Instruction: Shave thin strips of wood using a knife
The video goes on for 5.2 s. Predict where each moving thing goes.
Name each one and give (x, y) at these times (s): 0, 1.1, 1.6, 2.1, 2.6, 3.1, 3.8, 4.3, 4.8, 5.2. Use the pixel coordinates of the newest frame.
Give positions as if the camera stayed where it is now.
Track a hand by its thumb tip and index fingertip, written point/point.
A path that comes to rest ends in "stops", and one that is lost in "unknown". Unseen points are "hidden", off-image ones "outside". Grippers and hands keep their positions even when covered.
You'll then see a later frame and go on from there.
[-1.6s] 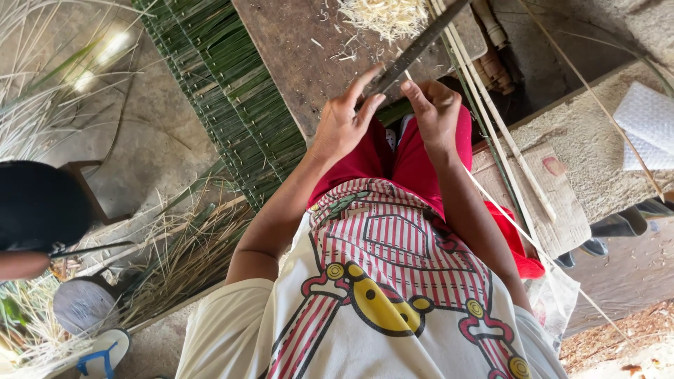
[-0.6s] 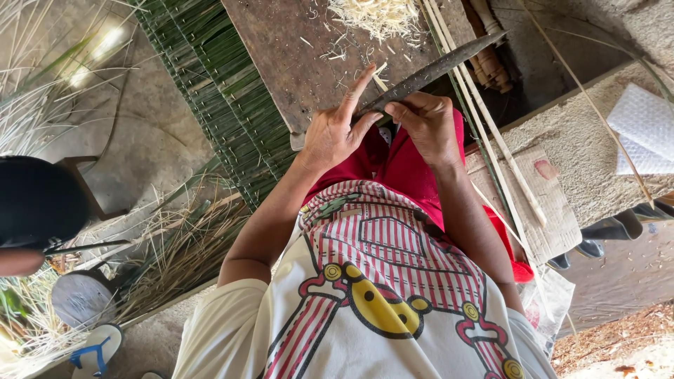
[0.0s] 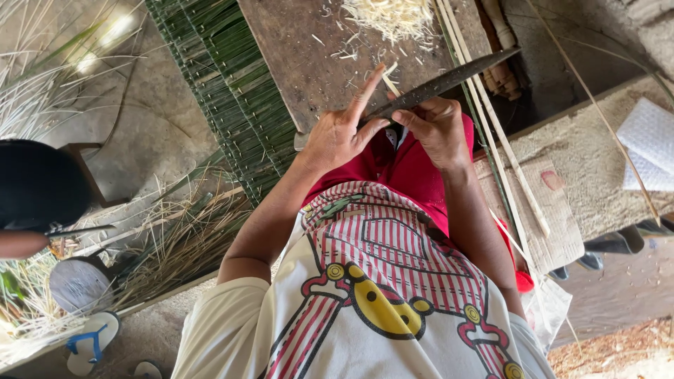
long dark-bladed knife: (425, 92) (394, 103) (394, 89) (399, 70) (410, 75) (413, 75) (417, 72) (412, 69) (413, 59) (381, 47)
long thin bamboo strip: (497, 221) (385, 99) (456, 185) (490, 211) (490, 209) (493, 212) (490, 212) (483, 210) (477, 200) (491, 215)
left hand: (386, 123)/(376, 74) (366, 130)/(357, 87) (371, 126)/(371, 94) (376, 105)/(365, 64) (383, 109)/(362, 62) (385, 113)/(368, 65) (384, 114)/(368, 62) (381, 111)/(365, 64) (382, 104)/(377, 66) (371, 79)/(358, 43)
right hand: (396, 119)/(397, 100) (389, 115)/(393, 119) (387, 108)/(398, 114) (392, 96)/(386, 94) (398, 103)/(398, 103) (392, 102)/(387, 87) (391, 102)/(395, 103) (388, 100)/(394, 105) (388, 93)/(394, 95) (402, 76)/(396, 76)

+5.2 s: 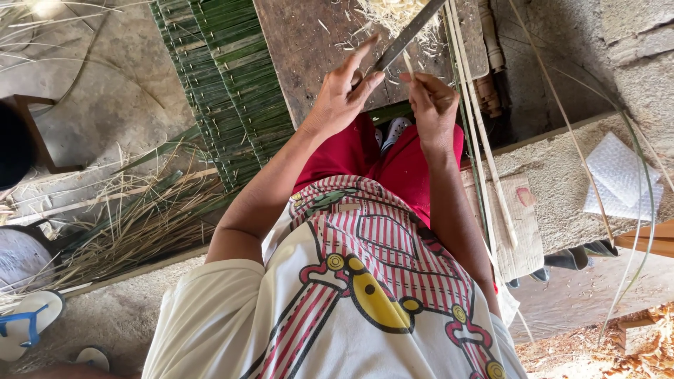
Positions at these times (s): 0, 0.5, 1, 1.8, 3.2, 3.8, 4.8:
long dark-bladed knife: (398, 46) (433, 75) (436, 80) (440, 82) (442, 84) (434, 90) (429, 85)
long thin bamboo strip: (478, 226) (486, 222) (490, 226) (488, 222) (494, 235) (497, 240) (489, 227)
left hand: (382, 77)/(377, 37) (394, 104)/(392, 53) (395, 110)/(396, 57) (398, 113)/(400, 63) (399, 115)/(405, 64) (394, 116)/(402, 65) (391, 107)/(404, 65)
right hand: (411, 79)/(406, 78) (410, 97)/(408, 87) (407, 100)/(414, 97) (409, 101)/(412, 95) (422, 99)/(419, 90) (414, 105)/(415, 84) (411, 100)/(418, 108)

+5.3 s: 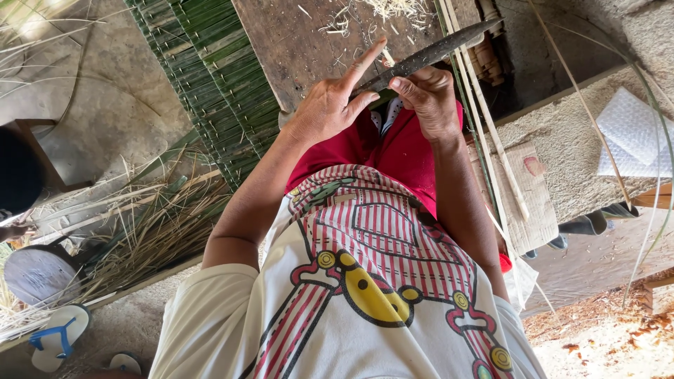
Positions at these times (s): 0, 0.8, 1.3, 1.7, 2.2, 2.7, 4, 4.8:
long dark-bladed knife: (409, 65) (410, 63) (410, 60) (412, 58) (404, 51) (409, 58) (381, 41) (424, 64)
left hand: (377, 98)/(375, 44) (376, 96)/(378, 49) (373, 98)/(377, 52) (377, 96)/(378, 49) (374, 84)/(383, 52) (381, 93)/(383, 48) (385, 71)/(379, 79) (391, 96)/(393, 70)
right hand: (396, 85)/(415, 99) (392, 83)/(397, 89) (391, 87)/(391, 88) (391, 82)/(400, 96) (392, 78)/(393, 72) (396, 84)/(397, 89) (393, 93)/(388, 78) (407, 79)/(398, 77)

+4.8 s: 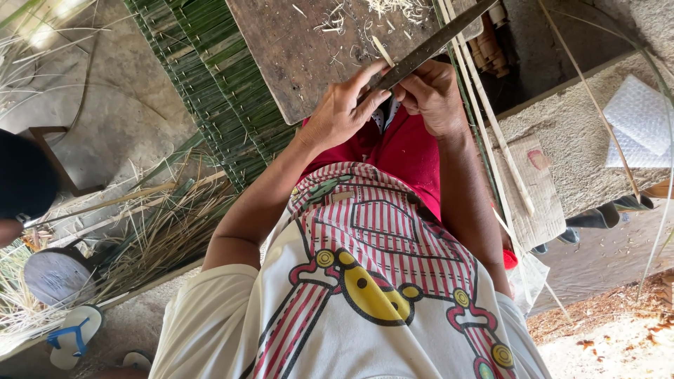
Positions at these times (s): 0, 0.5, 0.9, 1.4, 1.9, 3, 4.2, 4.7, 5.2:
long dark-bladed knife: (416, 58) (415, 60) (408, 56) (405, 51) (410, 54) (415, 46) (418, 43) (424, 53) (427, 60)
long thin bamboo strip: (495, 213) (492, 210) (488, 201) (491, 208) (493, 211) (511, 225) (507, 223) stops
left hand: (384, 92)/(385, 65) (380, 96)/(381, 66) (376, 92)/(377, 64) (379, 84)/(378, 50) (377, 91)/(382, 53) (386, 97)/(378, 55) (378, 83)/(368, 51) (389, 93)/(384, 56) (392, 101)/(390, 70)
right hand: (400, 73)/(391, 72) (391, 85)/(387, 82) (386, 82)/(387, 85) (391, 77)/(397, 86) (389, 81)/(384, 72) (403, 61)/(401, 68) (402, 64)/(403, 79) (405, 80)/(404, 86) (403, 88)/(393, 79)

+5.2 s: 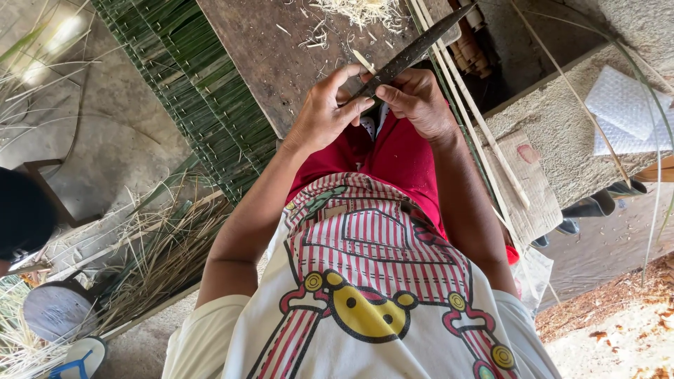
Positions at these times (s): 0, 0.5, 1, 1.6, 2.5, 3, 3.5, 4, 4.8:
long dark-bladed knife: (400, 62) (400, 61) (399, 63) (389, 60) (398, 62) (398, 66) (391, 55) (376, 49) (338, 66)
long thin bamboo strip: (495, 212) (492, 209) (489, 205) (485, 202) (489, 203) (488, 203) (483, 201) (479, 199) (471, 195)
left hand: (370, 105)/(366, 75) (372, 105)/(368, 78) (372, 103)/(370, 76) (369, 100)/(366, 71) (368, 103)/(363, 72) (369, 108)/(368, 80) (364, 94)/(364, 61) (358, 81)/(354, 54) (316, 76)/(312, 70)
right hand: (380, 91)/(370, 83) (379, 91)/(373, 85) (378, 93)/(372, 83) (375, 86)/(380, 99) (376, 89)/(370, 82) (374, 96)/(373, 94) (371, 83)/(375, 90) (377, 80)/(377, 92) (374, 90)/(368, 90)

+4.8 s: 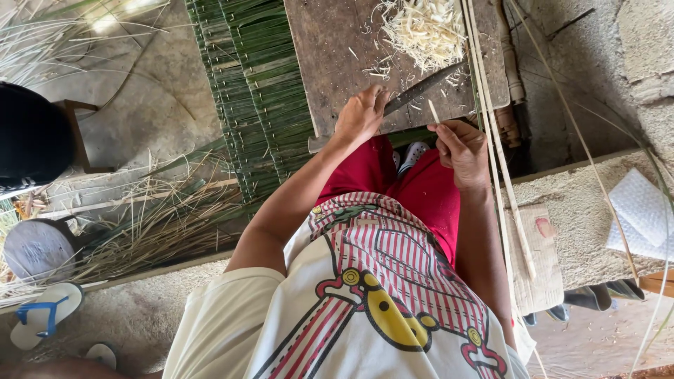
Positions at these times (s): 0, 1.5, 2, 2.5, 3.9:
long dark-bladed knife: (411, 94) (432, 118) (416, 102) (422, 95) (454, 105)
long thin bamboo strip: (501, 251) (498, 245) (502, 253) (501, 249) (502, 264)
left hand: (389, 96)/(385, 90) (418, 104)/(412, 96) (400, 95)/(403, 116) (397, 96)/(401, 114) (435, 133)/(434, 117)
right hand: (441, 126)/(435, 125) (420, 132)/(418, 115) (433, 126)/(428, 118) (437, 127)/(432, 116) (439, 129)/(438, 123)

